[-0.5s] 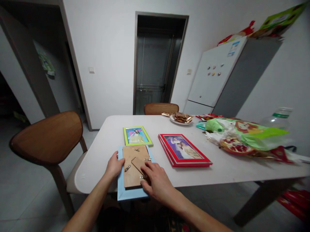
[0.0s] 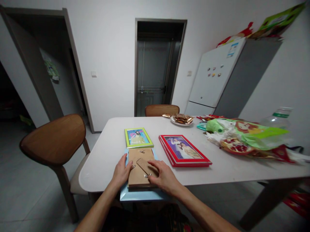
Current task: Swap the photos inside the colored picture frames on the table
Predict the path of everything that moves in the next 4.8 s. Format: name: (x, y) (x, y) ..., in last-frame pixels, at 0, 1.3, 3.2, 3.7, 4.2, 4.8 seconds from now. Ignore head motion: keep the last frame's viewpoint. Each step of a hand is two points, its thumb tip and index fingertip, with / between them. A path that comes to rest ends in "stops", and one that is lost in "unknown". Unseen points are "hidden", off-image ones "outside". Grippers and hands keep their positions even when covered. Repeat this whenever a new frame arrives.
brown backing board with stand: (142, 168) (123, 165) (102, 170) stops
pink photo with cream backing paper: hidden (145, 162) (139, 151) (151, 172) (145, 154) (150, 174)
left hand: (130, 161)/(127, 154) (115, 170)/(117, 166) unknown
right hand: (151, 177)/(147, 163) (140, 177)/(136, 169) (153, 151)/(150, 149) (157, 156)/(156, 154) (152, 148)/(148, 147) (158, 163)/(152, 158)

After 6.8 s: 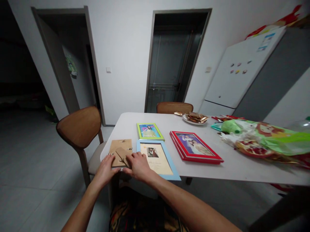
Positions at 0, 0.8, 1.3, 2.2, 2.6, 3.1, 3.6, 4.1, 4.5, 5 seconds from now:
brown backing board with stand: (121, 153) (154, 157) stops
left hand: (117, 167)/(116, 157) (154, 174)/(154, 167) (158, 182)/(155, 169) (157, 181)/(154, 173) (157, 180)/(154, 173) (156, 179)/(154, 172) stops
right hand: (126, 168)/(128, 158) (170, 172)/(165, 165) (166, 172)/(162, 165) (163, 153)/(162, 155) (164, 154)/(161, 155) (163, 153)/(161, 153) (162, 152)/(162, 154) (167, 156)/(163, 154) (161, 168)/(157, 168) (154, 169)/(151, 170)

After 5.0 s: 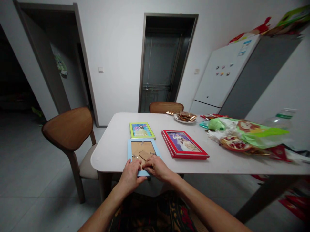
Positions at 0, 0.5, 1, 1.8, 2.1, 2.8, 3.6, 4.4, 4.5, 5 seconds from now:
light blue picture frame: (143, 157) (144, 157) (143, 157) (143, 158) (143, 158) (142, 158) (148, 142) (186, 139) (185, 140) (184, 141)
brown backing board with stand: (143, 155) (143, 155) (143, 155) (143, 155) (143, 155) (143, 155) (147, 140) hidden hidden hidden
left hand: (145, 178)/(143, 169) (144, 178)/(142, 171) (143, 178)/(141, 172) (141, 180)/(140, 174) (141, 181)/(141, 171) (141, 179)/(142, 167) (147, 161)/(146, 157) (177, 150)/(175, 144) (174, 149)/(172, 143) (145, 144)/(143, 138)
right hand: (145, 168)/(142, 169) (147, 168)/(143, 170) (146, 162)/(141, 160) (135, 156)/(134, 156) (143, 145)/(143, 147) (141, 143)/(141, 143) (159, 144)/(156, 144) (196, 139)/(192, 137) (196, 139)/(192, 136) (153, 142)/(151, 136)

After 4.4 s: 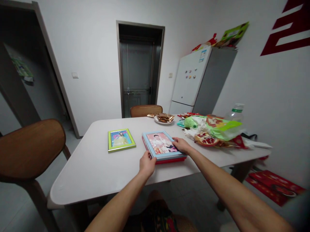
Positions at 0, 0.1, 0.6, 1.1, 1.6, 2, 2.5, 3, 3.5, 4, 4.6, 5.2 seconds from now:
lime green picture frame: (121, 140) (121, 140) (121, 140) (117, 168) (112, 162) (114, 159) (120, 167) (120, 167) (119, 167) (119, 167) stops
green dress photo with white backing paper: (121, 139) (121, 139) (121, 140) (117, 166) (111, 160) hidden hidden hidden hidden hidden hidden hidden
brown backing board with stand: hidden hidden hidden hidden hidden (105, 162) (112, 169) stops
left hand: (155, 158)/(153, 152) (153, 157)/(150, 151) (124, 155)/(121, 148) (124, 197)/(125, 177) (118, 176)/(118, 163) (103, 175)/(97, 162) (108, 188)/(105, 176) (114, 191)/(116, 182) (112, 191)/(115, 179) (112, 191)/(114, 176) (112, 192)/(115, 179) (113, 194)/(115, 178)
right hand: (173, 142)/(170, 140) (173, 142)/(169, 140) (131, 153)/(129, 146) (132, 171)/(131, 163) (131, 158)/(130, 151) (118, 171)/(116, 164) (124, 177)/(119, 172) (119, 179)/(117, 180) (119, 180)/(117, 180) (115, 172)/(115, 171) (110, 162)/(111, 162) (116, 157)/(118, 156)

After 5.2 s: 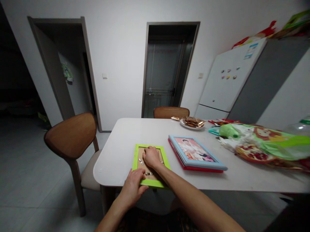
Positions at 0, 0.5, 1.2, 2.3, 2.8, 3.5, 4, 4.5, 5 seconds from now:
lime green picture frame: (151, 166) (151, 165) (153, 165) (157, 166) (152, 164) (156, 161) (157, 166) stops
green dress photo with white backing paper: hidden hidden hidden (154, 164) (154, 164) (152, 156) (135, 162) (137, 164) (138, 164)
brown backing board with stand: (150, 164) (150, 164) (153, 165) (141, 157) (119, 164) (119, 167) stops
left hand: (146, 187)/(147, 173) (146, 186)/(148, 173) (146, 187)/(149, 174) (125, 158)/(123, 153) (107, 164)/(106, 160) (157, 173)/(159, 160) (122, 166)/(122, 159) (124, 171)/(124, 164) (136, 182)/(139, 172)
right hand: (144, 153)/(146, 152) (144, 153)/(142, 150) (161, 157)/(159, 158) (153, 158)/(152, 152) (167, 164)/(166, 157) (163, 156)/(167, 144) (170, 163)/(169, 154) (169, 164)/(167, 158) (153, 165)/(151, 157)

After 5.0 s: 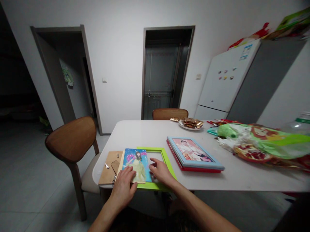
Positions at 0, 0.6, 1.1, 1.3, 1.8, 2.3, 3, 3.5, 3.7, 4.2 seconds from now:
green dress photo with white backing paper: (136, 166) (133, 152) (155, 160) (159, 162) (154, 164) (152, 165) (153, 165) (153, 165) hidden hidden
brown backing board with stand: (113, 168) (113, 168) (113, 168) (113, 168) (113, 168) (113, 168) (112, 167) (143, 164) (150, 166) (150, 164)
left hand: (134, 183)/(137, 173) (129, 158)/(131, 155) (140, 167)/(137, 160) (144, 176)/(143, 167) (146, 181)/(145, 171) (146, 185)/(146, 173) (113, 184)/(114, 169) (148, 178)/(148, 166) (154, 182)/(154, 172) (151, 180)/(151, 175)
right hand: (151, 166)/(149, 158) (146, 153)/(144, 154) (163, 155)/(160, 148) (166, 157)/(161, 152) (159, 157)/(157, 156) (159, 160)/(162, 157) (123, 179)/(120, 171) (157, 171)/(153, 165) (164, 174)/(159, 168) (160, 173)/(156, 169)

